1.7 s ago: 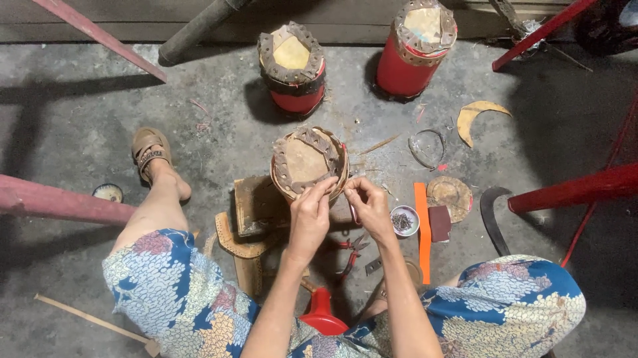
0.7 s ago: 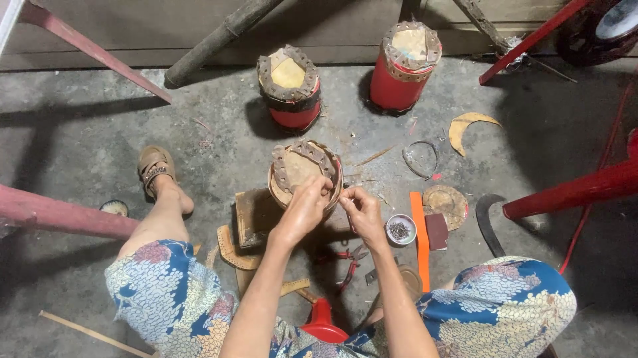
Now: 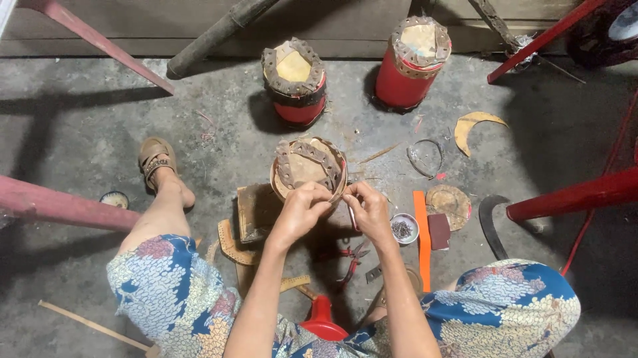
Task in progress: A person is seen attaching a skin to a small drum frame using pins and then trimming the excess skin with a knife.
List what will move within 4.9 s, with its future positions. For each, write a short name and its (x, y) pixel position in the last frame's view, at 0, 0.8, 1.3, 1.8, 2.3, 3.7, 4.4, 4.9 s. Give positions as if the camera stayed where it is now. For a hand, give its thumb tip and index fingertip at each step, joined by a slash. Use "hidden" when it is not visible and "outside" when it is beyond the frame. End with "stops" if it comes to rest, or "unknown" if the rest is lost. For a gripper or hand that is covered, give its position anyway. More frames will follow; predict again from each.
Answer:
brown perforated leather strip: (311, 152) (311, 151) (310, 151) (311, 151) (309, 152) (305, 164) (305, 164) (305, 157)
left hand: (330, 204)/(335, 201) (324, 202)/(334, 196) (325, 202)/(336, 191) (337, 202)/(342, 200) (341, 203)/(341, 200) (324, 207)/(339, 171) (322, 205)/(339, 176) (328, 198)/(326, 202)

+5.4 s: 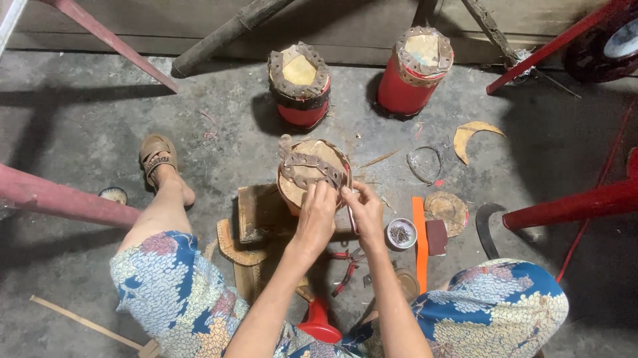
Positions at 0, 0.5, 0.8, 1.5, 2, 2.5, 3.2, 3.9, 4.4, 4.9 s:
left hand: (329, 207)/(333, 204) (334, 206)/(338, 202) (334, 204)/(337, 202) (332, 196)/(334, 201) (331, 196)/(333, 198) (337, 197)/(338, 197) (336, 197)/(337, 185) (329, 193)/(331, 182) (335, 190)/(334, 182) (332, 188)/(334, 180)
right hand: (341, 185)/(347, 179) (348, 181)/(351, 183) (345, 179)/(350, 176) (353, 200)/(355, 190) (346, 217)/(344, 215) (350, 201)/(343, 192) (346, 197)/(349, 181) (346, 196)/(347, 177) (341, 201)/(346, 192) (345, 191)/(350, 173)

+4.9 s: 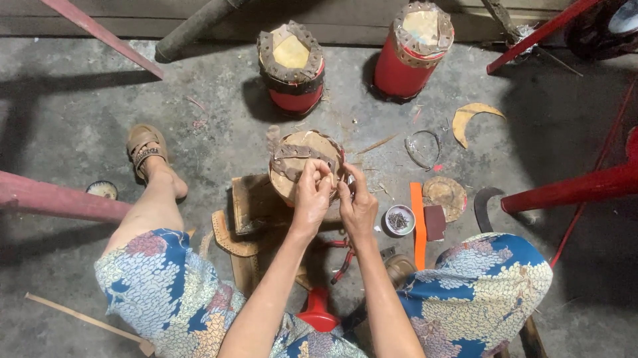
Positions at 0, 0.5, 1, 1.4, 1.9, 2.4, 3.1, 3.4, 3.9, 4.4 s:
brown perforated leather strip: (297, 152) (295, 159) (286, 139) stops
thin red string: hidden hidden (350, 171) (346, 170) (347, 179) (342, 183) (342, 184) (342, 183) stops
left hand: (327, 179)/(329, 171) (329, 182)/(330, 177) (341, 181)/(339, 175) (337, 207)/(352, 189) (336, 183)/(354, 178) (351, 168)/(347, 151) (352, 169)/(346, 160) (346, 174)/(340, 167) (348, 173)/(350, 165) (353, 170)/(349, 165)
right hand: (341, 182)/(345, 163) (344, 187)/(345, 169) (330, 196)/(331, 196) (348, 192)/(342, 204) (344, 194)/(343, 207) (341, 193)/(339, 206) (337, 195)/(337, 208) (337, 194)/(336, 208) (338, 193)/(335, 207) (340, 189)/(336, 206)

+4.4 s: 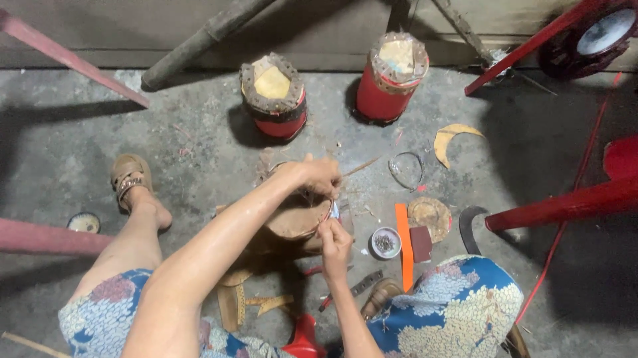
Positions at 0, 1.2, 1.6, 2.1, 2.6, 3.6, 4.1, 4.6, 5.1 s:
small drum with tan hide top: (296, 206) (289, 212) (285, 212) (285, 206) (281, 203) stops
left hand: (336, 199)/(332, 194) (324, 196)/(324, 192) (325, 199)/(329, 171) (241, 211)/(250, 201) (317, 233)/(322, 211) (315, 232)/(318, 229) stops
right hand: (321, 220)/(318, 237) (328, 227)/(331, 240) (330, 220)/(332, 234) (331, 221)/(336, 231) (335, 219)/(336, 231) (323, 226)/(323, 240) (326, 224)/(326, 225) (316, 221)/(319, 223) (313, 222)/(319, 229)

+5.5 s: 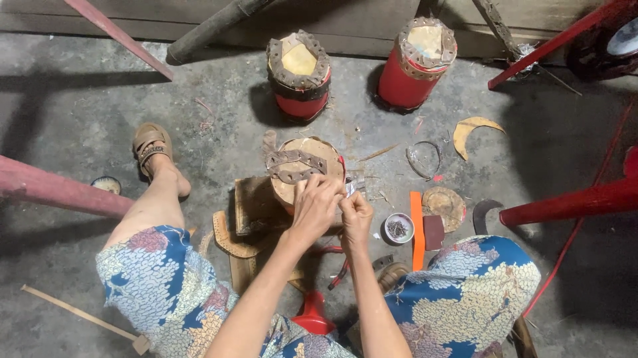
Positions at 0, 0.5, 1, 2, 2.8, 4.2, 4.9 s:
thin red string: (344, 184) (350, 189) (358, 181) (366, 175) (399, 145) (414, 124) (395, 124)
left hand: (340, 196)/(342, 198) (339, 189)/(340, 195) (346, 193)/(350, 192) (345, 189)/(347, 195) (346, 185)/(349, 190) (343, 182)/(345, 185) (341, 183)/(340, 187)
right hand: (340, 194)/(347, 206) (355, 193)/(355, 200) (363, 182)/(361, 187) (350, 194)/(352, 189) (341, 192)/(342, 192) (347, 186)/(354, 193) (348, 184)/(349, 183)

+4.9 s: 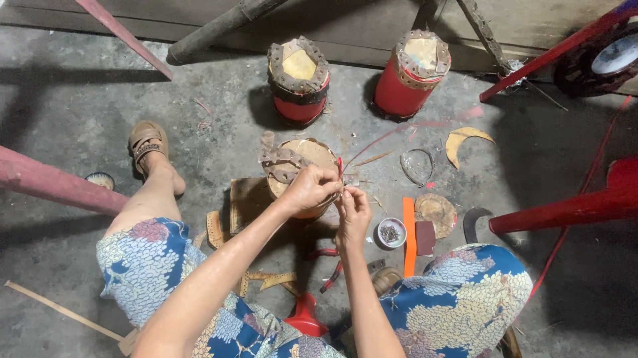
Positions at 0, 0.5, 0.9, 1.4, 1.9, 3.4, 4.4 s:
thin red string: (394, 131) (371, 103) (378, 115) (364, 115) (380, 138) (342, 183) (417, 184)
left hand: (339, 187)/(338, 192) (339, 183)/(338, 188) (341, 186)/(339, 191) (340, 183)/(336, 189) (340, 179)/(334, 192) (349, 179)/(343, 192) (342, 189)/(345, 189)
right hand: (346, 189)/(347, 187) (348, 188)/(344, 188) (347, 190)/(349, 191) (351, 192)/(350, 195) (355, 193)/(356, 194) (346, 194)/(351, 193) (345, 199)/(346, 200)

